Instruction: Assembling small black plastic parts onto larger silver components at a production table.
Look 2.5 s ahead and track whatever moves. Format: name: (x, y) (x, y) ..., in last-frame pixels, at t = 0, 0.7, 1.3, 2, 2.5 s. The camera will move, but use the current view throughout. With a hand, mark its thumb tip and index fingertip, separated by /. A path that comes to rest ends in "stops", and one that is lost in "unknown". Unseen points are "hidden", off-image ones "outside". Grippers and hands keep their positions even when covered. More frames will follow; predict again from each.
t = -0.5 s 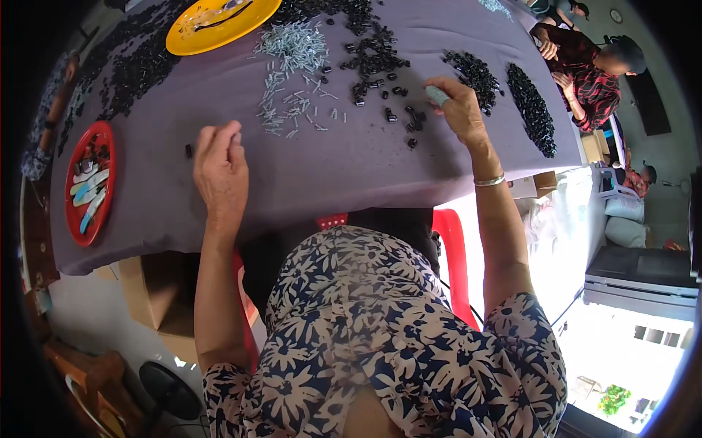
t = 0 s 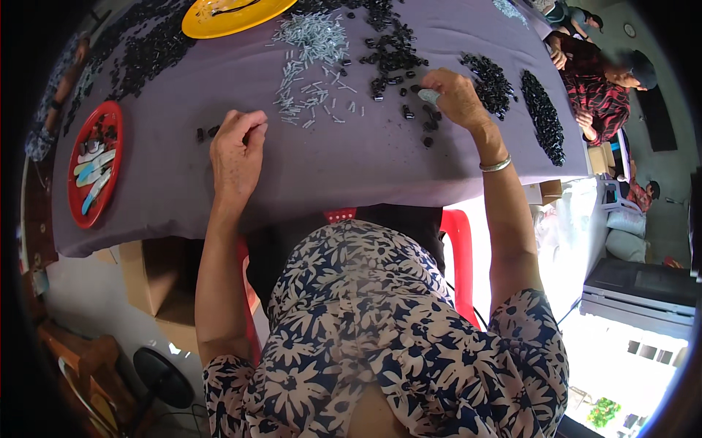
small black plastic part: (416, 89) (335, 156) stops
small silver pin: hidden hidden hidden (360, 106) (334, 151)
left hand: (261, 125)/(263, 115) (334, 166)/(328, 130) (328, 157)/(329, 142) (331, 161)/(326, 154) (332, 161)/(324, 156)
right hand: (427, 92)/(424, 82) (348, 157)/(341, 147) (364, 131)/(356, 122) (367, 115)/(365, 111) (340, 149)/(336, 141)

